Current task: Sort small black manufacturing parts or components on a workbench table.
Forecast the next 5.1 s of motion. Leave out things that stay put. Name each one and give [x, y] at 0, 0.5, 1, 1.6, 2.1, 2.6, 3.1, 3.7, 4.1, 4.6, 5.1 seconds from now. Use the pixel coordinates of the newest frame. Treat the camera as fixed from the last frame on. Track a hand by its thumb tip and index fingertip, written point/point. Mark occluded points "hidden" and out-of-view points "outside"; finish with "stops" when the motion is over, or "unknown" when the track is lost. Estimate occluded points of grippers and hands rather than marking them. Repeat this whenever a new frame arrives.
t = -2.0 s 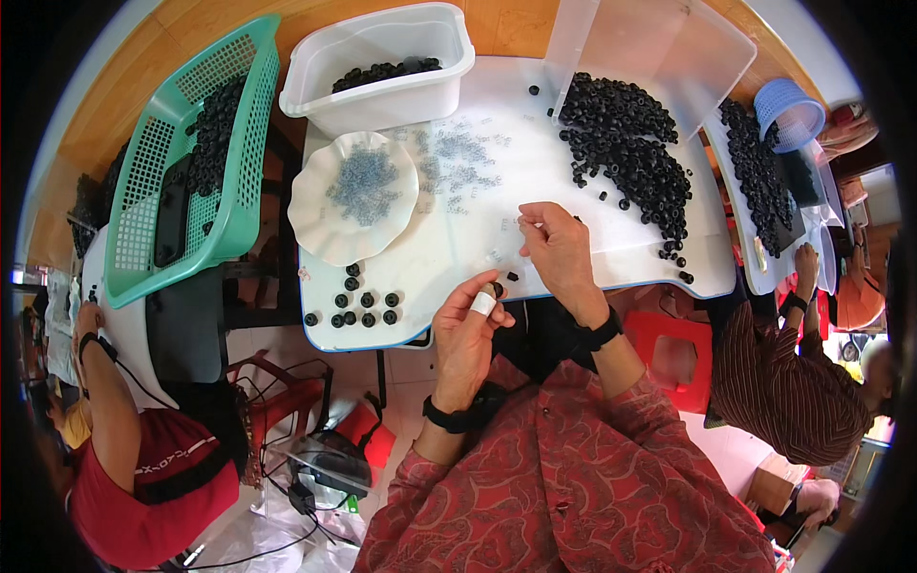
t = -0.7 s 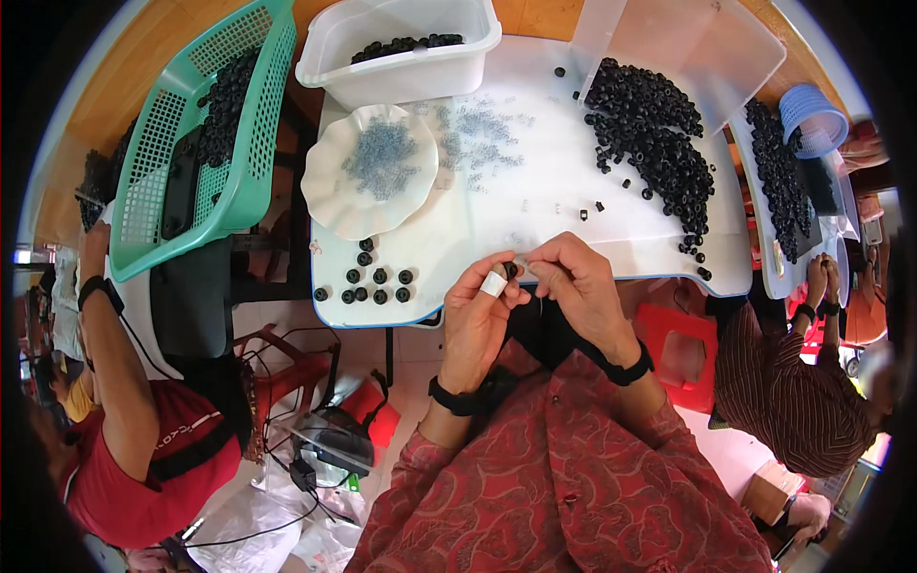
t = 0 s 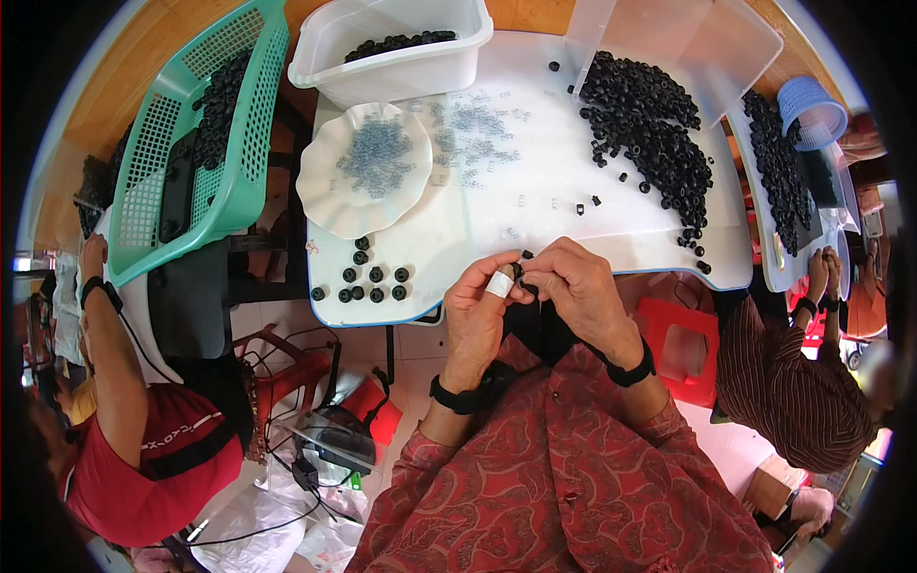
round black plastic cap: [516, 271] [524, 284] [528, 282] [534, 281] [534, 279] [541, 262] [546, 263] [550, 264] [552, 265] [551, 268] [549, 273]
small black plastic insert: [580, 209] [580, 209] [580, 209] [580, 207] [579, 224] [577, 246] [569, 260] [564, 263] [564, 262] [563, 267] [560, 272]
left hand: [505, 272]/[514, 254] [513, 279]/[524, 264] [520, 293]/[535, 280] [521, 283]/[533, 264] [521, 281]/[536, 263] [530, 265]/[541, 244] [537, 267]/[547, 246] [539, 268]/[551, 246] [541, 267]/[551, 247] [539, 269]/[549, 250] [535, 273]/[545, 254]
right hand: [535, 275]/[530, 269] [535, 282]/[540, 281] [538, 293]/[542, 296] [585, 214]/[586, 209] [578, 216]/[579, 206] [579, 250]/[577, 239] [569, 266]/[570, 254] [566, 269]/[567, 256] [566, 269]/[567, 256] [566, 271]/[569, 261] [567, 274]/[568, 266]

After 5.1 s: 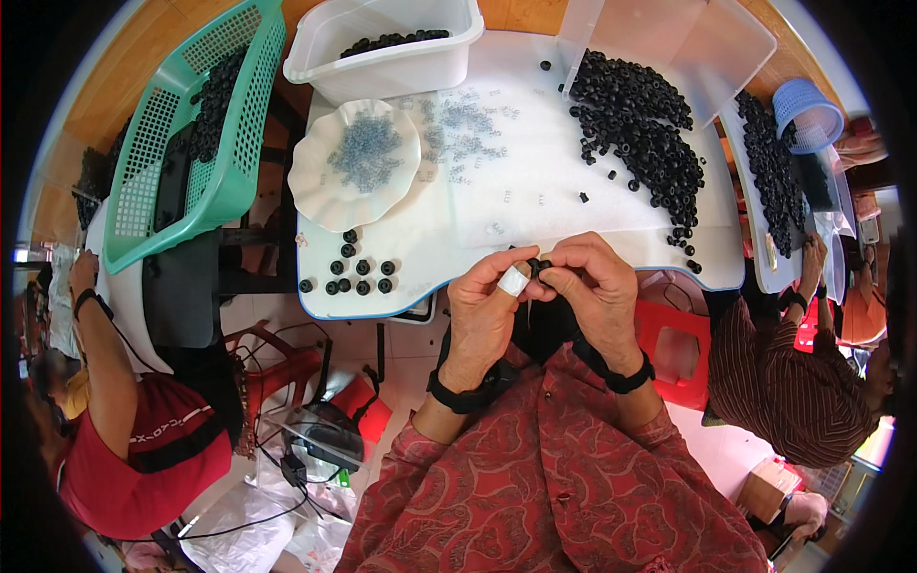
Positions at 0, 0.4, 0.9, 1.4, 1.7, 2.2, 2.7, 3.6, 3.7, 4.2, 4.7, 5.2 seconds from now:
round black plastic cap: [534, 266] [534, 266] [532, 265] [529, 269] [527, 270] [527, 272] [526, 276] [523, 275] [524, 275] [519, 283] hidden hidden
left hand: [521, 267]/[531, 248] [522, 267]/[529, 247] [518, 265]/[528, 249] [515, 270]/[519, 252] [512, 273]/[520, 254] [512, 278]/[521, 255] [513, 286]/[523, 264] [511, 286]/[520, 264] [510, 284]/[519, 263] [505, 288]/[513, 273] [510, 288]/[513, 282] [503, 283]/[506, 270]
right hand: [553, 268]/[554, 260] [552, 270]/[552, 259] [550, 268]/[547, 256] [546, 270]/[541, 259] [545, 271]/[542, 260] [546, 273]/[544, 262] [542, 279]/[542, 269] [537, 278]/[540, 271] [537, 277]/[541, 270] [525, 291]/[534, 283] [523, 299]/[533, 295] [523, 295]/[517, 286]

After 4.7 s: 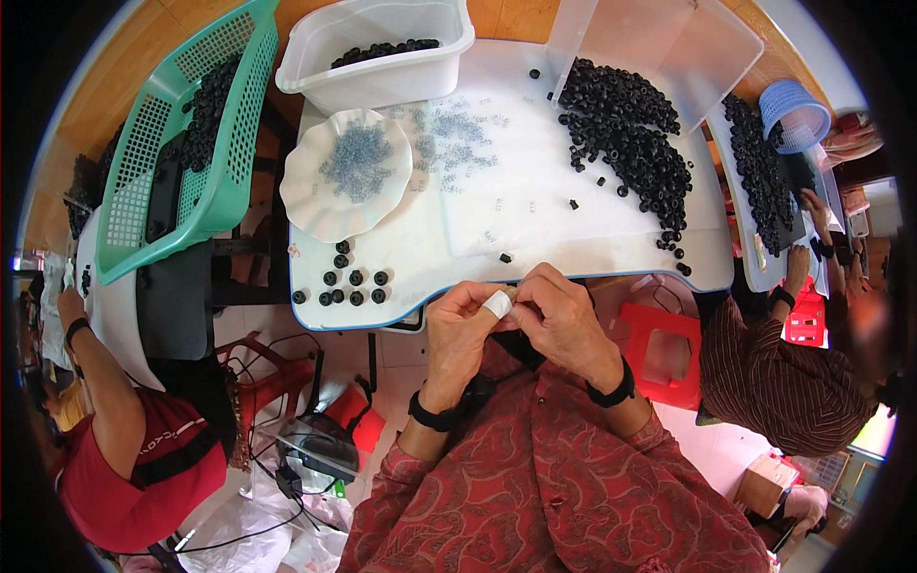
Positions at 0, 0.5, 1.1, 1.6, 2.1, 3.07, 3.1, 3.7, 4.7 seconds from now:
round black plastic cap: hidden hidden [489, 286] hidden hidden hidden hidden [498, 280] [512, 298]
left hand: [502, 296]/[505, 289] [495, 291]/[498, 278] [480, 292]/[491, 270] [499, 294]/[505, 275] [498, 299]/[503, 273] [491, 281]/[499, 268] [491, 281]/[499, 267] [484, 283]/[495, 257] [513, 313]/[508, 276]
right hand: [515, 307]/[525, 302] [516, 302]/[510, 294] [508, 296]/[511, 259] [487, 284]/[492, 268] [486, 280]/[494, 265] [479, 278]/[492, 267] [479, 278]/[492, 265] [517, 276]/[502, 263] [534, 297]/[521, 282]

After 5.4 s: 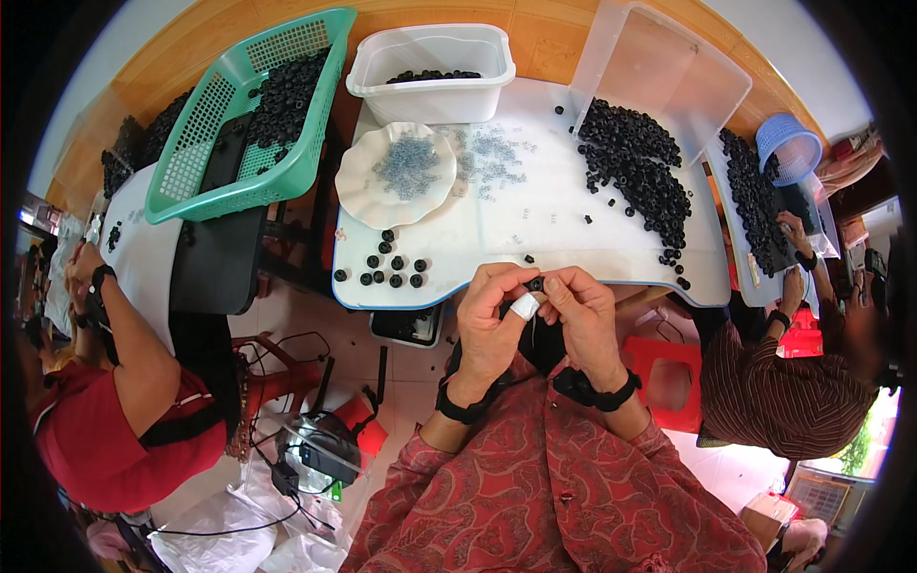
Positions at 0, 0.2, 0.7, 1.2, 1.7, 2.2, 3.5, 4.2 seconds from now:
right hand: [553, 281]/[540, 283] [555, 275]/[539, 289] [545, 280]/[541, 302] [547, 284]/[546, 301] stops

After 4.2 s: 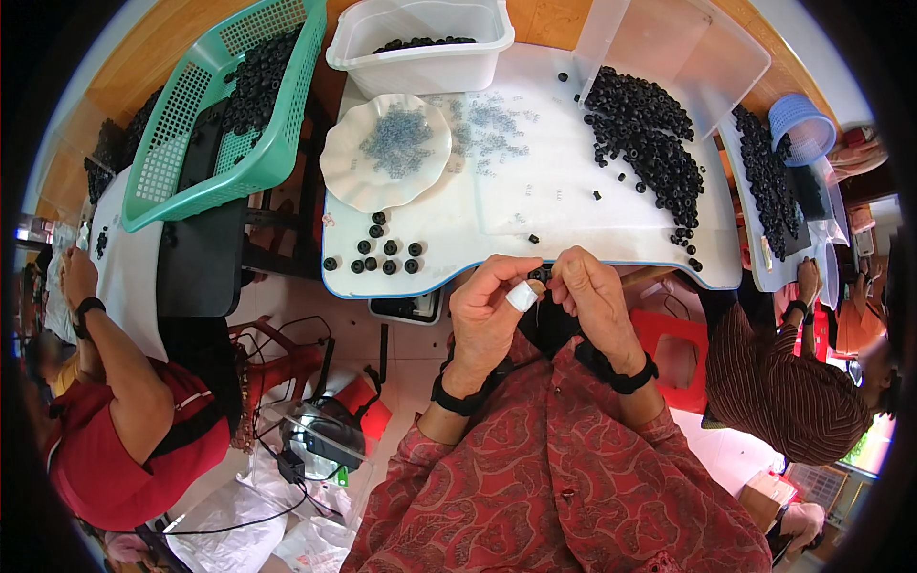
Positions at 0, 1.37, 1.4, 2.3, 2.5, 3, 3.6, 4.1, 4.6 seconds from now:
round black plastic cap: [537, 275] [544, 270] [542, 269] [426, 17] hidden hidden hidden hidden hidden
round black plastic cap: hidden [642, 186] [642, 186] [642, 186] [642, 186] [642, 186] [642, 186] [635, 190] [621, 205]
thin metal pick: [539, 311] [541, 310] [540, 310] [545, 309] [548, 311] [554, 299] [557, 310] stops
left hand: [535, 286]/[537, 264] [540, 286]/[542, 257] [540, 285]/[542, 256] [444, 51]/[437, 39] [474, 139]/[478, 123] [533, 251]/[536, 233] [557, 273]/[564, 258] stops
right hand: [568, 258]/[556, 285] [563, 252]/[551, 288] [562, 252]/[551, 289] [554, 261]/[549, 284] [556, 258]/[552, 281] [561, 258]/[561, 275] [608, 213]/[611, 208] [637, 203]/[642, 185] [622, 214]/[632, 205]

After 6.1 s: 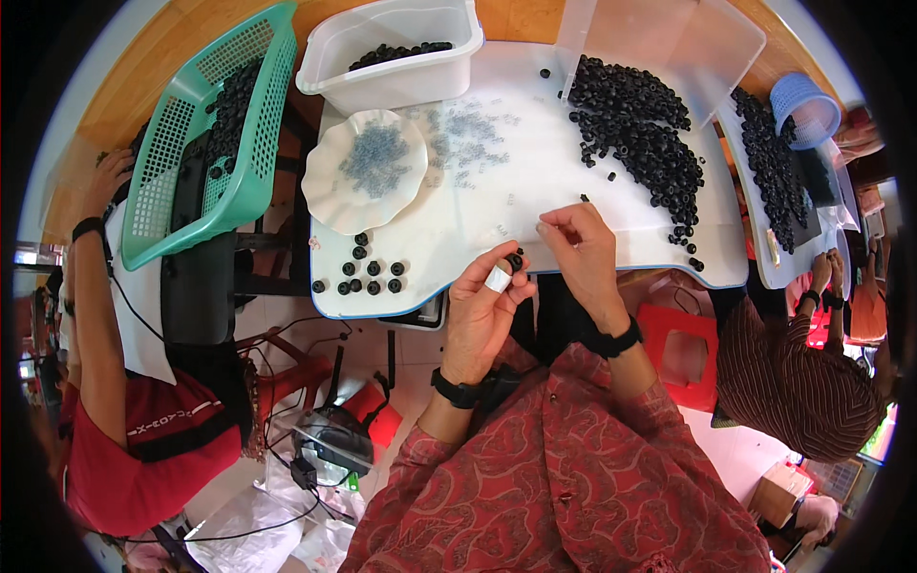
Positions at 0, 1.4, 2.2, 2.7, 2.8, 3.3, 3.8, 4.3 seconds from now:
small black plastic insert: [585, 198] [585, 198] [585, 198] [567, 229] [561, 244] [555, 260] stops
round black plastic cap: [514, 261] [528, 266] [535, 264] stops
left hand: [502, 268]/[511, 244] [515, 270]/[524, 249] [521, 270]/[532, 249] stops
right hand: [548, 227]/[550, 220] [548, 268]/[545, 262] [590, 211]/[593, 204] [575, 236]/[573, 227] [570, 250]/[565, 239] [565, 267]/[559, 250] stops

